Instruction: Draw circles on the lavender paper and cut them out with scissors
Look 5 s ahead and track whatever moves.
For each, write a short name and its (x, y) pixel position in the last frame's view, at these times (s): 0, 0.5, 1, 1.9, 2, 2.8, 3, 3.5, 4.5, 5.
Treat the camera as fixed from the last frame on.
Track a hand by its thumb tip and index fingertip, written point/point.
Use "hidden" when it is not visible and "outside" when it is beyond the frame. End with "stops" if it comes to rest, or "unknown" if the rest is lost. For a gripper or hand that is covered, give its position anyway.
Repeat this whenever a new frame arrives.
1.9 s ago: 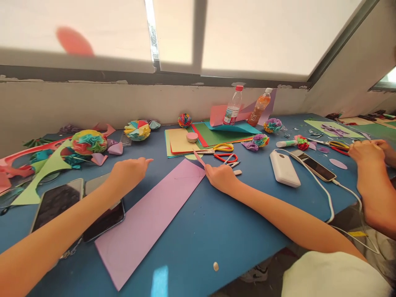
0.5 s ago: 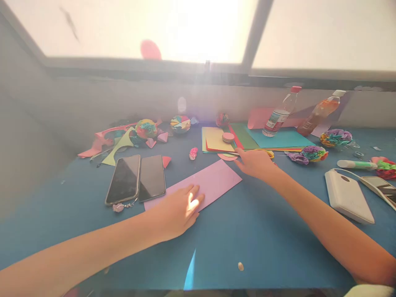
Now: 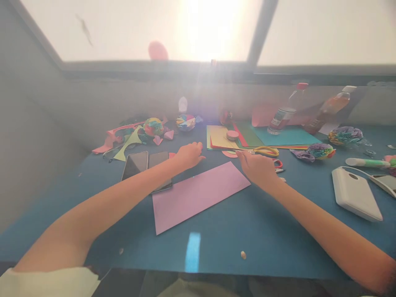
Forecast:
small bright pink bundle: (199, 150) (202, 159) (206, 168) (209, 174) (212, 172) hidden hidden hidden (204, 166) (209, 188)
left hand: (201, 157)/(199, 154) (205, 149)/(206, 151) (201, 168)/(200, 170) (212, 177)/(205, 186) (213, 180)/(205, 189) (211, 192)/(199, 201) (211, 191)/(198, 200) (214, 191)/(204, 197) (203, 168)/(200, 170) (213, 188)/(210, 190)
right hand: (238, 155)/(244, 161) (234, 157)/(239, 161) (209, 163)/(219, 175) (205, 149)/(196, 156) (212, 143)/(204, 159) (223, 145)/(235, 168) (218, 156)/(232, 171) (216, 155)/(225, 171) (202, 165)/(205, 161) (230, 166)/(240, 172)

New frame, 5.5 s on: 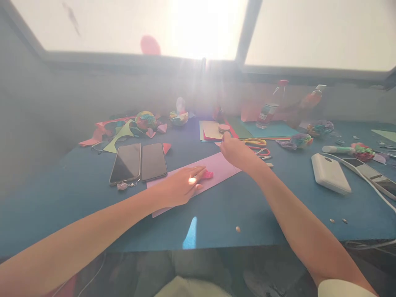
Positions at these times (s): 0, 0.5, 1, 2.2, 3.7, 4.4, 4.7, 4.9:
thin pale wire: hidden hidden hidden (228, 107) (216, 112) (201, 124) (197, 128) (194, 130)
left hand: (203, 185)/(209, 173) (208, 205)/(215, 180) (209, 199)/(209, 176) (207, 199)/(208, 177) stops
right hand: (215, 142)/(227, 145) (221, 130)/(225, 151) (228, 128)/(223, 152) (221, 125)/(222, 153) (218, 126)/(221, 155) (207, 136)/(213, 156) (200, 141)/(204, 150) (197, 144)/(205, 151)

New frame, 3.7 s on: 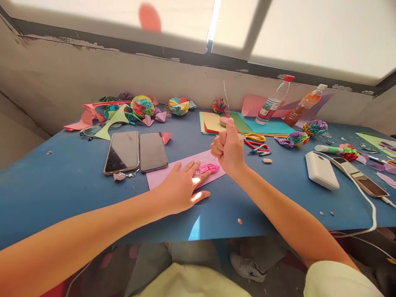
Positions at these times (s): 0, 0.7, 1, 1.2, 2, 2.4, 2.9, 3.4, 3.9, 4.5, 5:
thin pale wire: (226, 101) (208, 113) (203, 117) (200, 119) hidden hidden hidden hidden hidden hidden hidden
right hand: (229, 116)/(227, 147) (214, 127)/(217, 148) (206, 131)/(209, 142) (203, 134)/(210, 143) (212, 128)/(215, 145) (213, 131)/(217, 146) (215, 132)/(219, 145) (217, 134)/(221, 146) (218, 132)/(223, 146) (217, 133)/(222, 146) (219, 130)/(224, 141)

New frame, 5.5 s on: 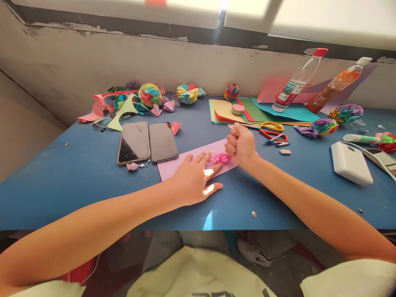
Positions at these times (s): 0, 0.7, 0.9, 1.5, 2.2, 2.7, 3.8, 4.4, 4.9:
small bright pink bundle: (221, 158) (221, 158) (221, 158) (214, 160) (216, 159) (215, 159) (213, 165) stops
thin pale wire: hidden hidden hidden hidden (228, 108) (237, 110) (226, 108) stops
left hand: (222, 185)/(221, 163) (220, 184)/(222, 163) (221, 182)/(223, 163) (227, 164)/(225, 164) (222, 166)/(214, 175) (221, 161)/(211, 177) (219, 168)/(211, 168) stops
right hand: (233, 123)/(239, 135) (243, 116)/(249, 131) (233, 121)/(228, 122) (234, 119)/(239, 138) (236, 126)/(246, 143) (240, 125)/(248, 142) (233, 122)/(240, 139) stops

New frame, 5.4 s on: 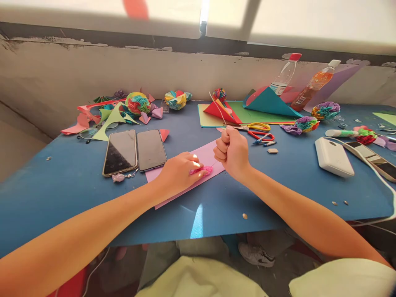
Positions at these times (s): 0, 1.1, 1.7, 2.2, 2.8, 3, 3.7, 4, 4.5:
small bright pink bundle: (204, 171) (204, 171) (204, 170) (196, 155) (196, 158) (196, 158) (196, 149) (196, 152) (197, 159)
left hand: (206, 171)/(201, 175) (207, 171)/(202, 175) (207, 170)/(201, 176) (198, 155)/(196, 157) (198, 156)/(201, 157) (199, 158)/(200, 158) (193, 149)/(197, 148) (199, 155)/(192, 158) (208, 161)/(202, 159)
right hand: (221, 128)/(228, 144) (218, 128)/(226, 145) (221, 124)/(226, 143) (226, 124)/(230, 136) (224, 138)/(214, 139) (220, 142)/(208, 142) (198, 155)/(200, 154) (201, 151)/(203, 155) (195, 162)/(203, 163)

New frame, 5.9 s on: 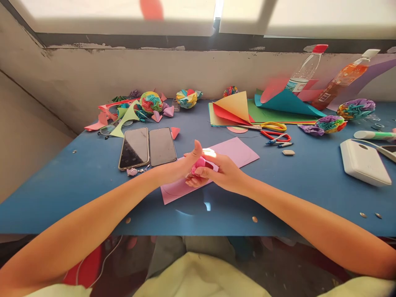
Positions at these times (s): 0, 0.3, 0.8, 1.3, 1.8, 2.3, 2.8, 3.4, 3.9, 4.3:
small bright pink bundle: (200, 166) (209, 153) (221, 136) (219, 138) (228, 129) (225, 133) (225, 136) (226, 135) (218, 137) (218, 140)
left hand: (200, 137)/(193, 176) (206, 141)/(210, 173) (215, 184)/(209, 160) (215, 185)/(208, 160) (211, 182)/(207, 164) stops
right hand: (195, 168)/(189, 168) (203, 153)/(202, 154) (219, 138)/(216, 139) (219, 138)/(215, 144) (224, 127)/(222, 133) (221, 130)/(221, 139) (221, 134)/(226, 144) (220, 132)/(227, 144) (220, 135)/(209, 133) (220, 133)/(217, 145)

